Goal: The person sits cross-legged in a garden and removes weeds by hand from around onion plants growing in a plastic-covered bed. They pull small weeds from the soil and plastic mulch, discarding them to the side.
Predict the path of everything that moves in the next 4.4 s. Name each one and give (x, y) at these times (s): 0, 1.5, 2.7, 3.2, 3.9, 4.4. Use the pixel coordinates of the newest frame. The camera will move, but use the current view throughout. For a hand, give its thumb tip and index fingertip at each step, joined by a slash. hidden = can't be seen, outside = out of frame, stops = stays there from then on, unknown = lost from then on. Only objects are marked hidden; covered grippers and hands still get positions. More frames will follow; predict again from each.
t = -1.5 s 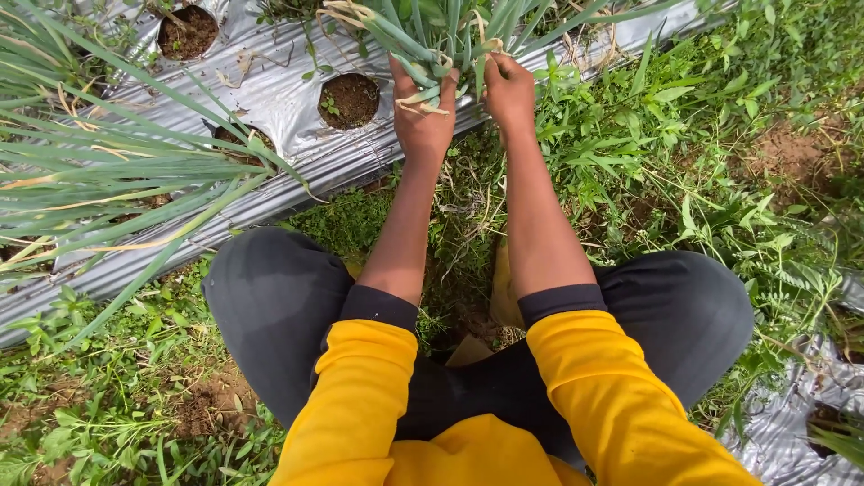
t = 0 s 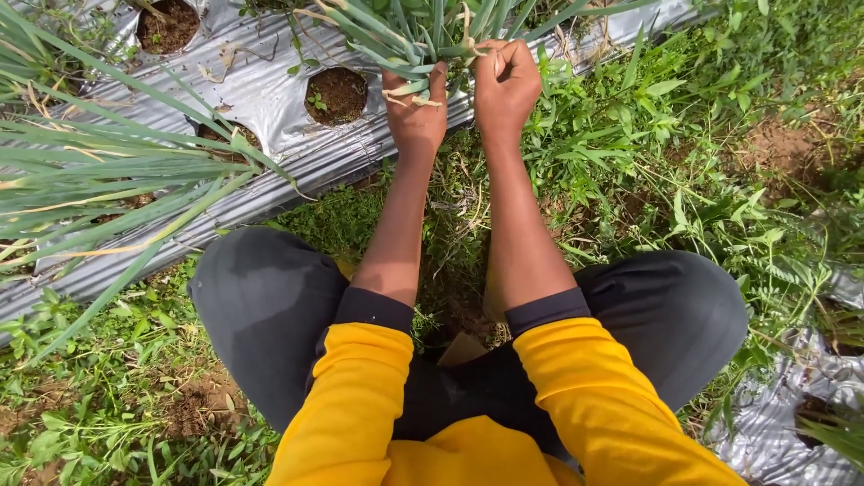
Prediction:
withered onion leaf scrap: (475, 47) (485, 56) (489, 90) hidden hidden hidden
left hand: (442, 64)/(403, 61) (415, 70)/(406, 66) (413, 69)/(399, 60) (428, 75)/(401, 59) (441, 83)/(411, 68) (443, 119)/(407, 108)
right hand: (489, 53)/(491, 72) (492, 26)/(499, 65) (496, 99)/(496, 93) (483, 104)/(494, 94) (448, 118)/(454, 126) (507, 82)/(523, 73)

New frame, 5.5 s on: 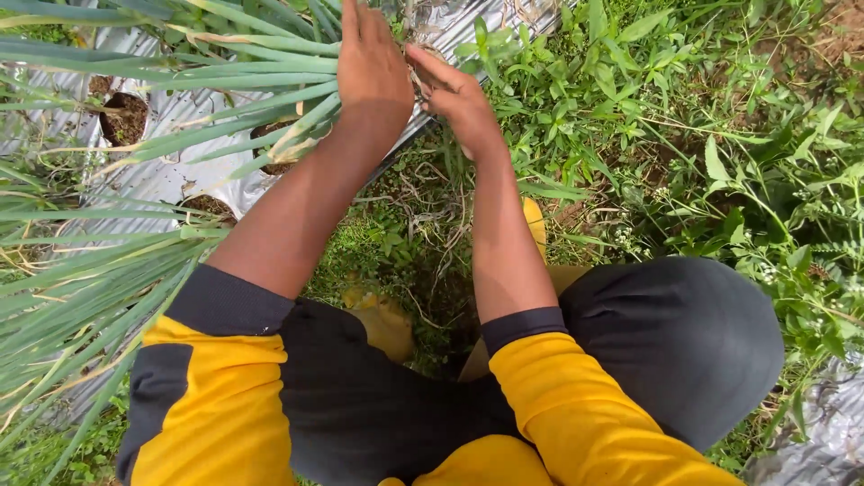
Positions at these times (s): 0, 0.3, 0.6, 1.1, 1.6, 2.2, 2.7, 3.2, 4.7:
small weed tuft with dry leaves: hidden (387, 30) (385, 29) (400, 28) (410, 36) (412, 41) (428, 16) (433, 21) (406, 22)
left hand: (406, 71)/(383, 32) (398, 102)/(386, 49) (406, 106)/(384, 54) (407, 120)/(393, 59) (402, 132)/(396, 63) (399, 122)/(394, 58) (402, 126)/(396, 59) (398, 125)/(394, 60) (401, 115)/(393, 52)
right hand: (426, 97)/(413, 47) (401, 42)/(391, 20) (383, 47)/(389, 14) (383, 38)/(399, 50) (427, 51)/(415, 43) (427, 36)/(417, 40) (422, 4)/outside (433, 13)/(455, 11) (407, 35)/outside

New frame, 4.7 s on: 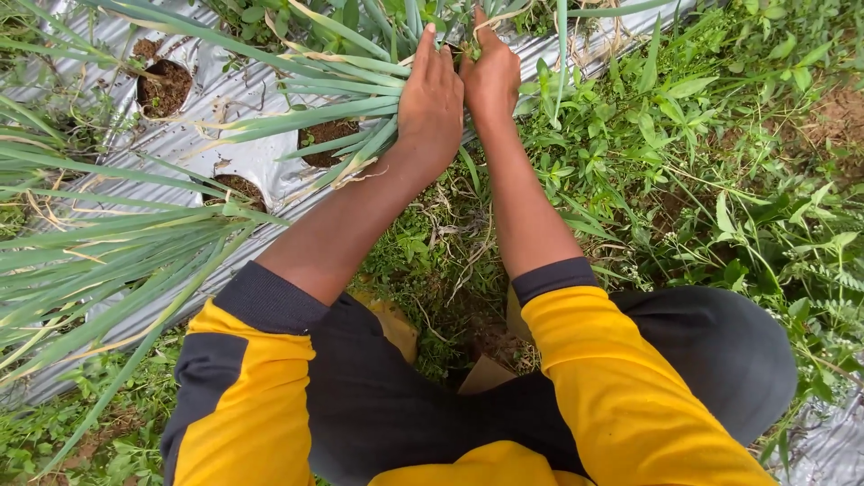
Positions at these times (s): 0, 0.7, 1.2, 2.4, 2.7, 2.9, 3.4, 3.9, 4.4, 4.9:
green onion plant clump: (378, 78) (377, 78) (380, 78) (400, 72) (417, 61) (417, 61) (417, 61) (417, 61) (458, 18) (456, 10)
small weed tuft with dry leaves: (473, 46) (476, 43) (488, 44) (467, 34) (546, 27) (596, 60) (540, 217) hidden hidden hidden
left hand: (460, 130)/(462, 71) (458, 133)/(460, 74) (460, 133)/(460, 74) (460, 165)/(468, 106) (516, 308)/(492, 294) (422, 233)/(393, 234) (311, 141)/(306, 134) (290, 136)/(289, 109) (355, 131)/(360, 113) (389, 82)/(393, 33)
right hand: (470, 58)/(481, 10) (473, 50)/(484, 5) (475, 38)/(482, 36) (462, 48)/(470, 64) (523, 6)/(519, 9) (593, 47)/(583, 54) (517, 207)/(521, 207) (349, 221)/(342, 178) (442, 129)/(400, 90) (440, 131)/(409, 87)

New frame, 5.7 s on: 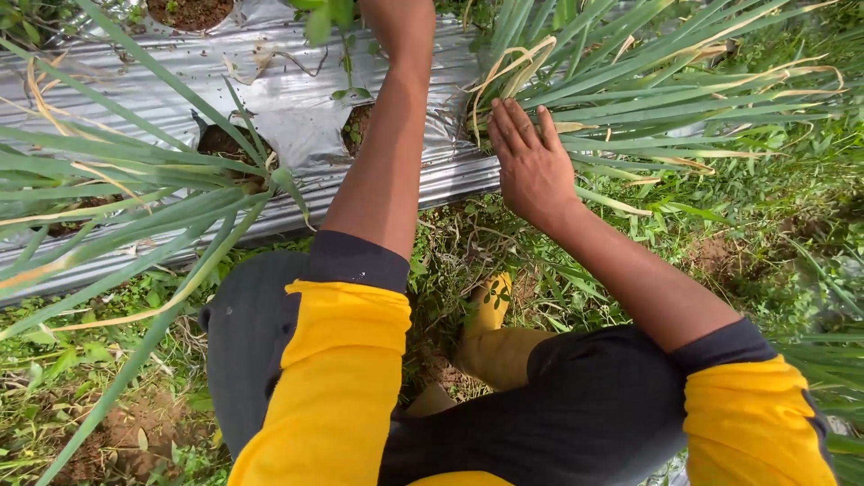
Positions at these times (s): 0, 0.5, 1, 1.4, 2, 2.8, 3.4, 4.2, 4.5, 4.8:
green onion plant clump: (567, 81) (564, 85) (577, 88) (579, 93) (577, 99) (577, 97) (578, 93) (569, 87) stops
long-stemmed leafy weed sprig: (327, 16) (197, 19) (339, 139) hidden hidden hidden hidden hidden hidden hidden
left hand: outside (326, 34)/(323, 11) (446, 171)/(407, 150) (473, 40)/(486, 19) (491, 78)/(504, 85) (479, 63)/(490, 57) (491, 79)/(506, 75) (498, 59)/(499, 68) (476, 49)/(490, 46) (461, 24)/(473, 25)
right hand: (515, 169)/(492, 122) (514, 170)/(493, 129) (509, 171)/(492, 129) (495, 181)/(483, 132) (486, 181)/(484, 141) (492, 178)/(487, 127) (491, 183)/(485, 143) stops

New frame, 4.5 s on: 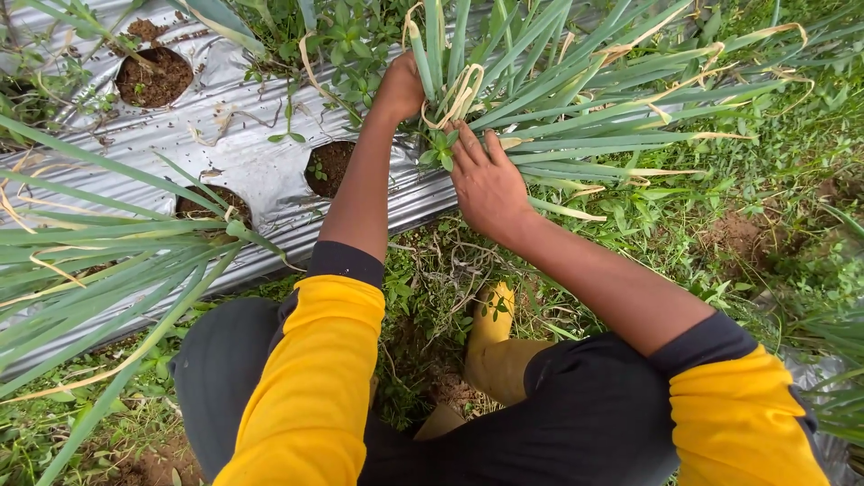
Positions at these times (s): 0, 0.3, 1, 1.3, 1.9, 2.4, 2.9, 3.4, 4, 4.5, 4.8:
bunch of broadleaf weeds: (437, 149) (437, 149) (437, 149) (437, 149) (437, 149) (437, 149) (422, 141) (372, 110) (427, 157) (297, 113) (292, 133)
curled dry onion leaf: (456, 94) (456, 94) (456, 94) (456, 94) (456, 94) (456, 94) (456, 94) (456, 94) (456, 94) (411, 109) (407, 117)
left hand: (425, 70)/(439, 65) (407, 50)/(419, 48) (417, 94)/(434, 75) (407, 86)/(419, 102) (433, 94)/(431, 95) (424, 93)/(437, 96) (410, 65)/(421, 71) (349, 51)/(370, 48) (424, 113)/(414, 96) (314, 91)/(322, 69) (301, 91)/(314, 73)
right hand: (454, 197)/(447, 159) (456, 197)/(447, 157) (457, 202)/(440, 154) (450, 204)/(436, 157) (453, 203)/(438, 157) (453, 201)/(438, 156) (459, 194)/(438, 148) (461, 192)/(442, 148) (468, 192)/(446, 147) stops

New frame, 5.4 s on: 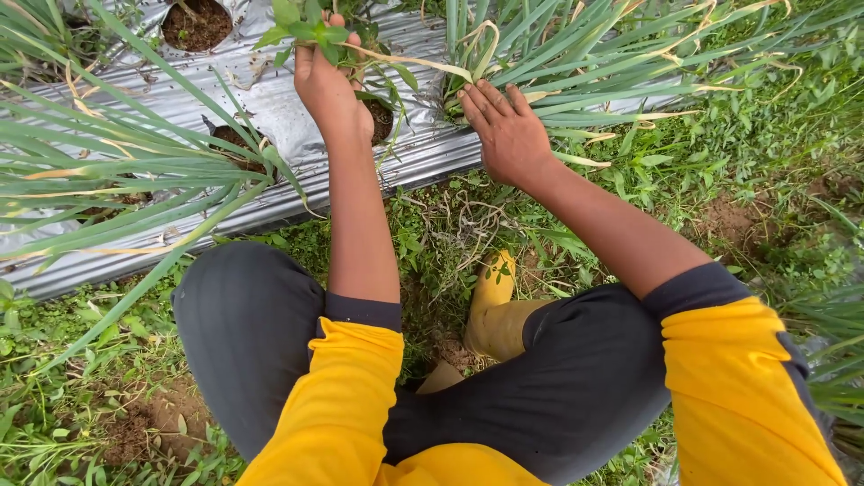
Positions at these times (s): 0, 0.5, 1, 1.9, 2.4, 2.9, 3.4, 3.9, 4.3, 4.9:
bunch of broadleaf weeds: (311, 32) (276, 107) (291, 138) hidden hidden hidden hidden hidden hidden hidden
curled dry onion leaf: (427, 63) (472, 58) (472, 58) (472, 58) (480, 50) (454, 60) (452, 64) (442, 69) (441, 73) (446, 77)
left hand: (317, 27)/(320, 13) (281, 103)/(310, 102) (303, 132)/(337, 131) (447, 136)/(423, 104) (496, 68)/(489, 43) (468, 70)/(475, 71) (465, 72)/(472, 69) (463, 77)/(466, 71) (462, 81)/(465, 78) (461, 83)/(464, 79)

